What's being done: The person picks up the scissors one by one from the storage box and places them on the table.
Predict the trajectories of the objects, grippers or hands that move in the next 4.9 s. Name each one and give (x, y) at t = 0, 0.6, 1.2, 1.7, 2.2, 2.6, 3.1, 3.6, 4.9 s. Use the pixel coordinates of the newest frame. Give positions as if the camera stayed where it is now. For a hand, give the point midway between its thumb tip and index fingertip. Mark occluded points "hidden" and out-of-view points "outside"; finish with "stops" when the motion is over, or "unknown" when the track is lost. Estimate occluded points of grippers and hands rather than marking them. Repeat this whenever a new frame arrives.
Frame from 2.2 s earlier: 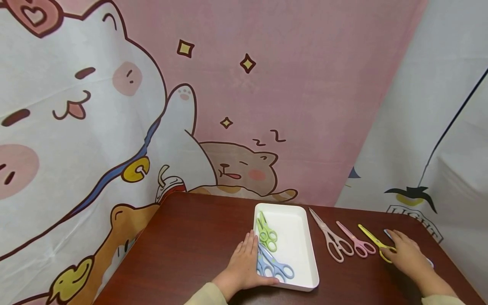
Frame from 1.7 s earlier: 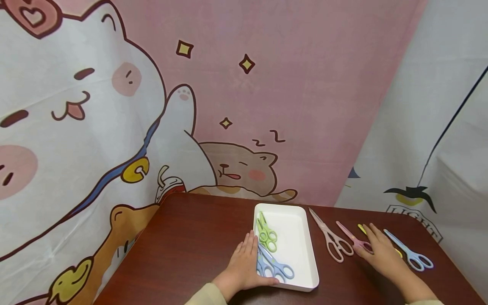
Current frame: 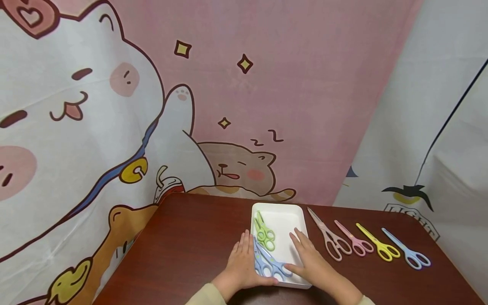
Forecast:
light blue scissors: (274, 263) (273, 262) (275, 256) (278, 255) (281, 254) (284, 248) (287, 242) (297, 238) (332, 244)
right hand: (292, 250) (281, 265) (284, 263) (287, 261) (292, 262) (294, 257) (296, 252) (305, 247) (342, 255)

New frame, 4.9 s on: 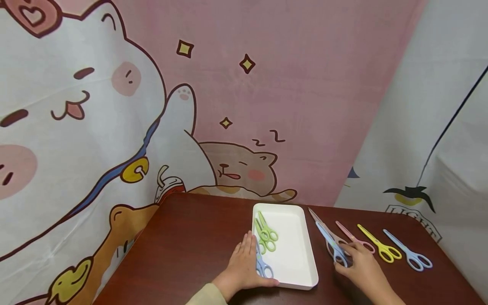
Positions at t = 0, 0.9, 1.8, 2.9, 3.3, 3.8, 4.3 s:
light blue scissors: (334, 245) (339, 260) (340, 268) stops
right hand: (343, 256) (347, 272) (347, 282) (347, 283) (344, 269) (330, 254) (316, 246)

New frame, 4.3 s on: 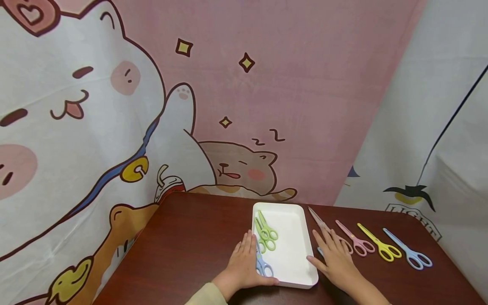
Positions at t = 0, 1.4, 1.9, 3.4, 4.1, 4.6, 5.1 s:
large green scissors: (267, 228) (267, 228) (267, 228) (265, 226) (266, 224) (269, 219) (269, 213)
right hand: (316, 245) (285, 228) (278, 224) (271, 235) (274, 234) (276, 228) (276, 224)

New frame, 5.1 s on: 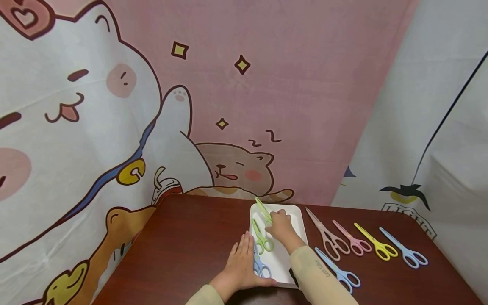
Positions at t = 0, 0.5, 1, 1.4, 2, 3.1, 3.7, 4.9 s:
large green scissors: (266, 214) (267, 211) (272, 212) (277, 214) (289, 220) (316, 231) (333, 240) (360, 257)
right hand: (274, 224) (274, 220) (280, 221) (285, 223) (297, 228) (322, 239) (339, 248) (367, 266)

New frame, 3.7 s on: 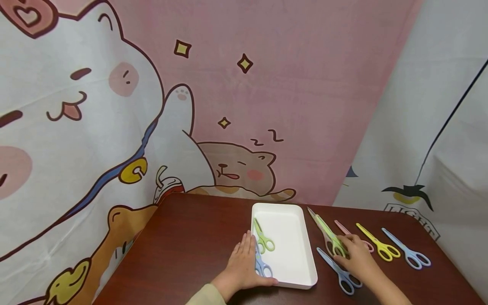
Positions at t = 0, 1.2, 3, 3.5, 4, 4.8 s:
large green scissors: (335, 240) (362, 257) (379, 279) stops
right hand: (341, 248) (370, 266) (390, 295) (391, 295) (390, 294) (362, 262)

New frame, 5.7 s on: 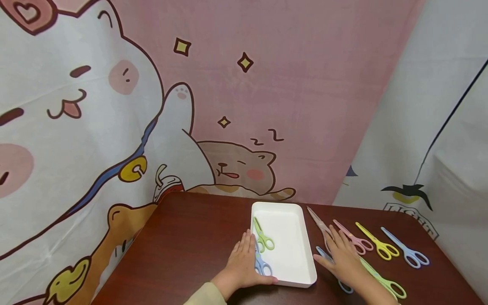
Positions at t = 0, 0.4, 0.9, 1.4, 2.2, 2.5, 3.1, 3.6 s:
right hand: (324, 244) (311, 243) (295, 241) (282, 238) (271, 240) (271, 239) (276, 234) (270, 239)

